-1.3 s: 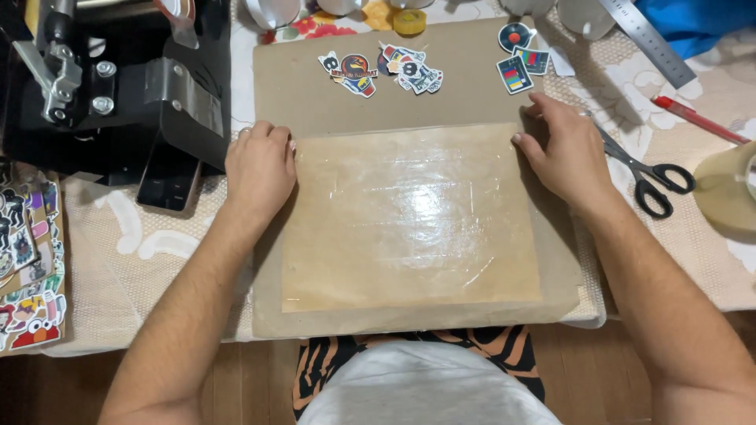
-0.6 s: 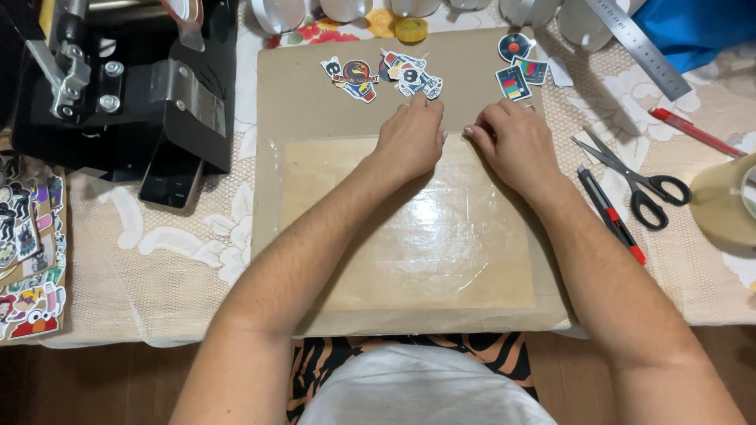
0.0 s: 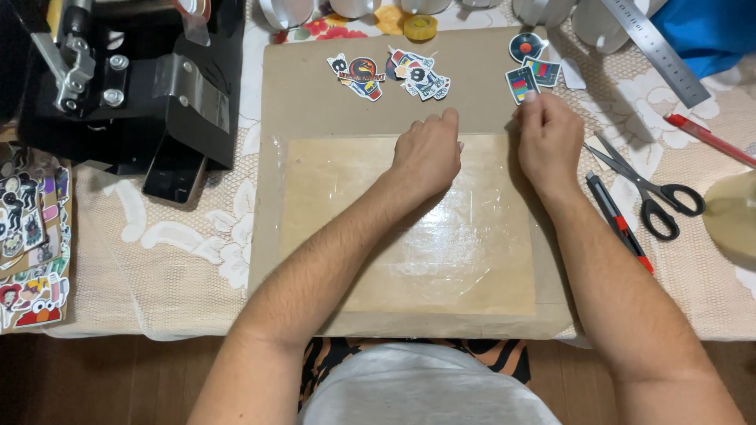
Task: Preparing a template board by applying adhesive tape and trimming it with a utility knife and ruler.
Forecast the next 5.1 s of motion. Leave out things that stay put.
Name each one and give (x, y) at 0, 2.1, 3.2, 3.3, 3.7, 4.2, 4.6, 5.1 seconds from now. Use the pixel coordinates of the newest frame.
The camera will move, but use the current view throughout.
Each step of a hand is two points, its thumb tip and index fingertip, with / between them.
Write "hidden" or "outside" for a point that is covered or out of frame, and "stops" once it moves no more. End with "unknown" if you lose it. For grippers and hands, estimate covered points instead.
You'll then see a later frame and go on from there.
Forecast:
left hand: (453, 141)/(448, 134) outside (262, 144)/(238, 115) (261, 144)/(238, 116) (252, 135)/(238, 108) (258, 135)/(231, 106) (256, 137)/(233, 108) (259, 141)/(269, 115)
right hand: (529, 92)/(519, 117) (571, 79)/(545, 95) (290, 146)/(271, 104) (288, 146)/(267, 101) (278, 143)/(244, 104) (269, 142)/(267, 119) (267, 135)/(276, 135) (275, 135)/(285, 142)

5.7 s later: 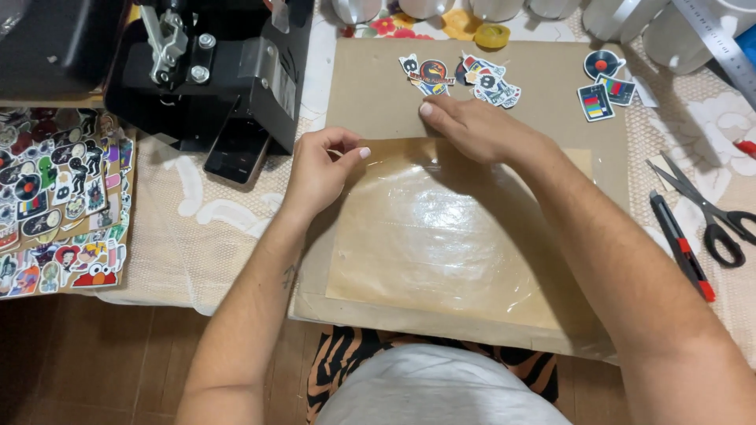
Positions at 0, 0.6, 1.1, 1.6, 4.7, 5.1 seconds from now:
tape-covered brown paper sheet: (463, 234) (480, 246) (473, 253) (480, 265) (521, 98) (486, 125)
left hand: (363, 153)/(365, 146) (396, 215)/(400, 218) (325, 209)/(347, 199) (325, 243)/(344, 220) (422, 192)/(418, 152) (388, 178)/(370, 178)
right hand: (425, 100)/(426, 109) (448, 66)/(427, 100) (415, 226)/(403, 211) (443, 241)/(433, 227) unknown

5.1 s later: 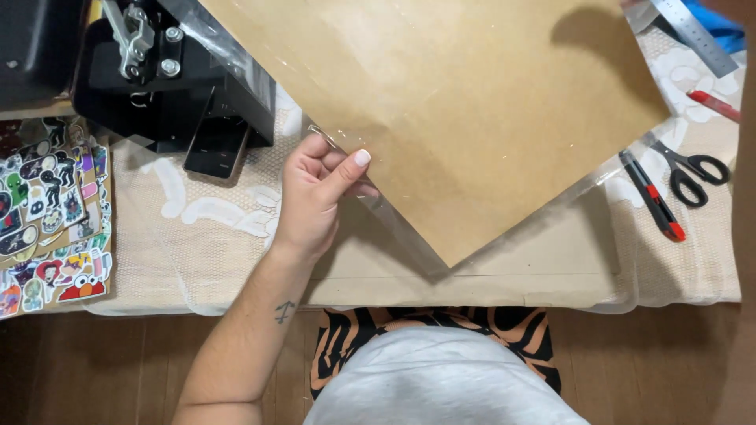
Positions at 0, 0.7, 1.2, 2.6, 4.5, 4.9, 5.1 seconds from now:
tape-covered brown paper sheet: (455, 94) (452, 60) (468, 51) (498, 125) (458, 149) (422, 171) (423, 168)
left hand: (366, 152)/(349, 156) (358, 148)/(341, 134) (361, 136)/(345, 125) (326, 159)/(376, 104) (425, 281)/(431, 268) (413, 254)/(420, 247) (410, 251)/(407, 252)

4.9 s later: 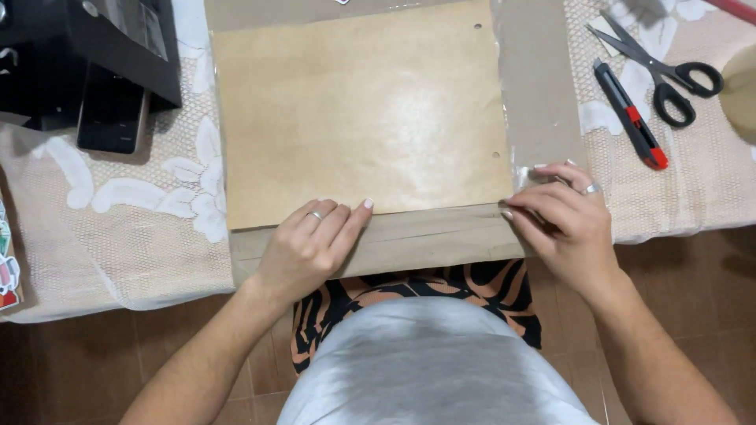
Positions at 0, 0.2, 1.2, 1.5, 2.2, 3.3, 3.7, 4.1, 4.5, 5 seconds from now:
tape-covered brown paper sheet: (360, 116) (361, 113) (362, 109) (363, 108) (364, 108) (372, 107) (372, 111) (374, 109) (377, 105) (379, 102)
left hand: (360, 216)/(367, 206) (356, 212)/(353, 214) (345, 206)/(305, 206) (290, 211)/(264, 214) (206, 222)/(217, 233) (225, 227)/(219, 222) (210, 228)/(218, 227) (231, 238)/(222, 221) (253, 212)/(239, 213) (255, 204)/(233, 218)
right hand: (502, 208)/(505, 202) (496, 204)/(505, 202) (493, 191)/(513, 195) (495, 191)/(517, 180) (513, 192)/(521, 185) (513, 184)/(526, 188) (512, 184)/(527, 188) (511, 184)/(527, 185) (508, 183)/(524, 184) (505, 185)/(536, 178)

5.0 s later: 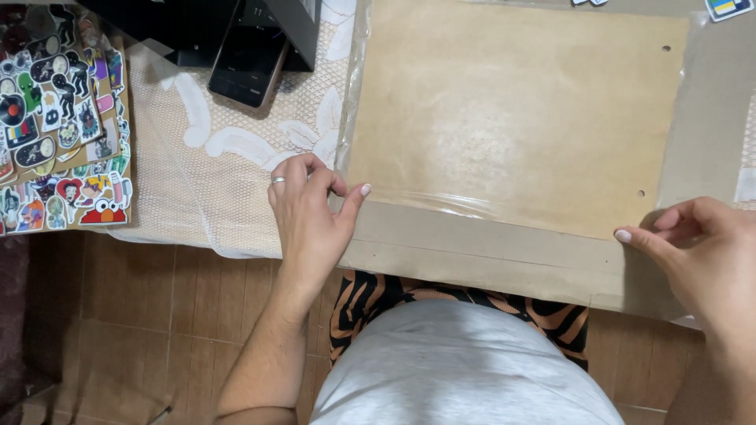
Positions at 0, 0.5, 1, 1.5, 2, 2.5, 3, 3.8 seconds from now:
left hand: (364, 188)/(341, 197) (357, 197)/(364, 169) (457, 253)/(443, 189) (411, 244)/(339, 173) (504, 272)/(490, 191) (427, 240)/(361, 168) (482, 288)/(475, 201) (484, 318)/(505, 233)
right hand: (620, 231)/(660, 232) (658, 236)/(663, 214) (482, 278)/(506, 208) (534, 284)/(576, 212) (501, 289)/(521, 204) (548, 293)/(598, 207) (529, 302)/(564, 214) (522, 304)/(534, 224)

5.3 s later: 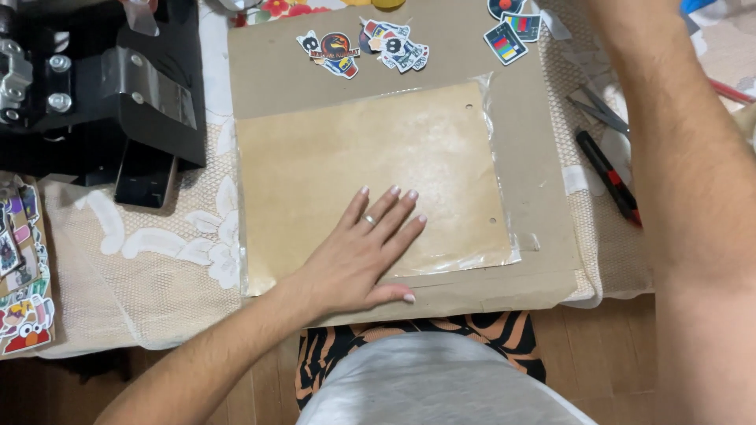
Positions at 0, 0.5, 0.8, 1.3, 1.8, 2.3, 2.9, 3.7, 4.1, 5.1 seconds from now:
tape-covered brown paper sheet: (373, 187) (361, 228) (355, 231) (345, 118) (331, 244) (324, 251) (308, 257) (312, 250) stops
long steel ruler: hidden hidden hidden (684, 208) (645, 103) (344, 158) (412, 195) (415, 186) (436, 203) (423, 194)
black and red utility knife: (608, 177) (608, 177) (608, 177) (608, 177) (608, 177) (608, 177) (608, 177) (608, 177) (607, 175) (484, 128)
left hand: (417, 304)/(426, 219) (381, 310)/(403, 288) (366, 307)/(376, 298) (202, 49)/(154, 109) (312, 145)/(314, 148) (274, 170)/(271, 150) (319, 177)/(317, 162) (373, 186)/(346, 136) (379, 184)/(340, 129) (402, 188)/(328, 117)

